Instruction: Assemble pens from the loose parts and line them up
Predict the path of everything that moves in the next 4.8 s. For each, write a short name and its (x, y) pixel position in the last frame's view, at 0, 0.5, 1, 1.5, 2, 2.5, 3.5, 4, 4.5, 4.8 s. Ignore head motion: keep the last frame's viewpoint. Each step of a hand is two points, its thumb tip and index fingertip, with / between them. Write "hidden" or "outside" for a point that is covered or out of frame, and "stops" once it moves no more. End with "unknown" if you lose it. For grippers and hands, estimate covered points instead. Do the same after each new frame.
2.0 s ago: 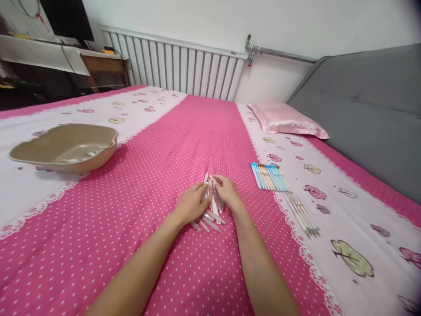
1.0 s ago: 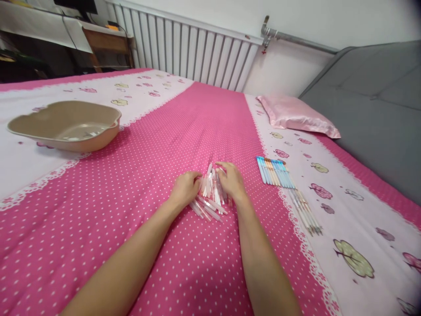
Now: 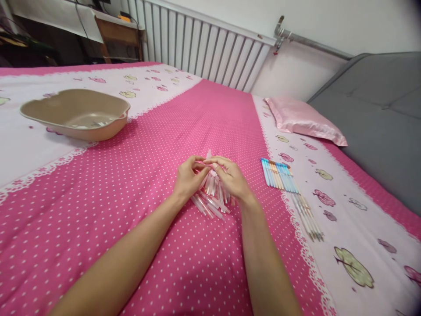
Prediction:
translucent pink pen front section: (203, 164) (196, 153) (201, 156) (204, 157) (204, 158) (206, 159) (209, 164) hidden hidden hidden
thin white pen refill: hidden hidden hidden hidden (220, 185) (232, 167) (228, 165) (227, 168) stops
left hand: (211, 168)/(207, 161) (202, 160)/(198, 153) (204, 163)/(203, 157) (206, 165)/(205, 159) (206, 165)/(206, 160) (208, 166)/(207, 161) (205, 166)/(210, 162) (212, 172)/(217, 168) (214, 172)/(218, 168) (215, 173)/(220, 168)
right hand: (214, 164)/(202, 161) (224, 174)/(219, 170) (223, 185)/(218, 181) (218, 197)/(221, 179) (219, 191)/(224, 189) (231, 163)/(227, 168) (237, 165)/(229, 161) (240, 168)/(231, 165) stops

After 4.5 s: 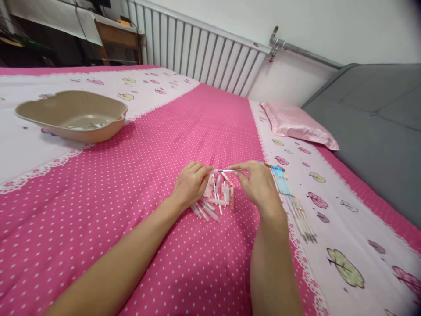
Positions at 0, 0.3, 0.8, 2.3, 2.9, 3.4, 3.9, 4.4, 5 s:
translucent pink pen front section: hidden hidden hidden (195, 162) (205, 166) (218, 181) (218, 181) stops
thin white pen refill: (224, 170) (223, 171) (224, 170) (192, 151) (207, 153) (226, 170) (226, 170) (224, 169) hidden
pink patterned pen barrel: hidden hidden hidden (210, 173) (239, 150) (249, 148) (245, 149) (235, 151) (231, 153)
left hand: (210, 174)/(215, 171) (212, 175)/(217, 171) (214, 177)/(217, 172) (198, 167)/(195, 164) (210, 172)/(208, 167) (221, 187)/(224, 184) (219, 188)/(224, 185) (219, 186)/(223, 184) (218, 185)/(222, 183)
right hand: (239, 172)/(229, 168) (236, 171)/(227, 168) (224, 171)/(220, 141) (207, 175)/(212, 170) (239, 156)/(237, 156) (247, 150)/(245, 152) (243, 151)/(242, 152) (232, 155)/(233, 155) (227, 159)/(228, 157)

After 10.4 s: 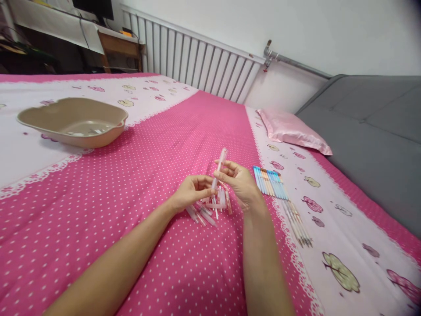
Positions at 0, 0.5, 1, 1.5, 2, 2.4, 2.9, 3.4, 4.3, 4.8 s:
translucent pink pen front section: (214, 184) (213, 183) (214, 182) (212, 184) (212, 182) (212, 178) (196, 165) (199, 165) (300, 230) hidden
pink patterned pen barrel: (222, 160) (221, 160) (220, 160) (221, 159) (219, 159) (217, 158) (193, 146) (193, 144) (297, 211) (292, 219)
left hand: (216, 193)/(218, 187) (215, 190)/(218, 187) (217, 193)/(216, 188) (215, 184)/(221, 189) (215, 184)/(218, 191) (215, 184)/(216, 188) (205, 169)/(204, 169) (198, 173)/(197, 162) (173, 210)/(165, 190) (173, 210)/(165, 190)
right hand: (213, 174)/(216, 162) (218, 171)/(215, 159) (213, 173)/(215, 163) (217, 171)/(213, 162) (214, 172)/(213, 163) (210, 171)/(211, 165) (203, 176)/(206, 165) (201, 176)/(200, 174) (307, 243)/(300, 234) (302, 242)/(298, 235)

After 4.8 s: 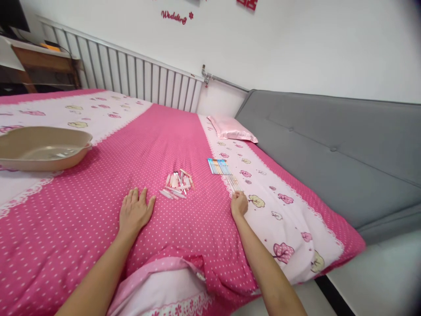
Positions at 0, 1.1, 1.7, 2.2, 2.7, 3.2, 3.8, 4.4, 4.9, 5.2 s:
right hand: (236, 195)/(235, 192) (236, 193)/(235, 193) (235, 193)/(234, 194) (235, 193)/(234, 195) (235, 193)/(236, 194) (234, 193)/(238, 192) (234, 194)/(239, 193) (235, 197)/(242, 194) stops

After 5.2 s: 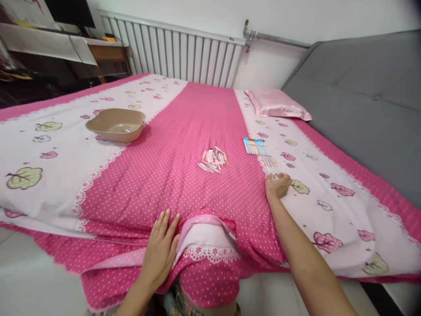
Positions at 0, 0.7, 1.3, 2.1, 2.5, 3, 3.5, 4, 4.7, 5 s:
left hand: (176, 237)/(178, 217) (171, 183)/(167, 167) (173, 173)/(165, 163) (172, 174)/(164, 164) unknown
right hand: (271, 176)/(281, 174) (270, 175)/(280, 174) (270, 176)/(280, 173) (219, 175)/(218, 168) (216, 174)/(216, 170) (213, 172)/(213, 171) (213, 171)/(214, 172) (214, 172)/(213, 171) (200, 178)/(198, 167) (220, 170)/(223, 164)

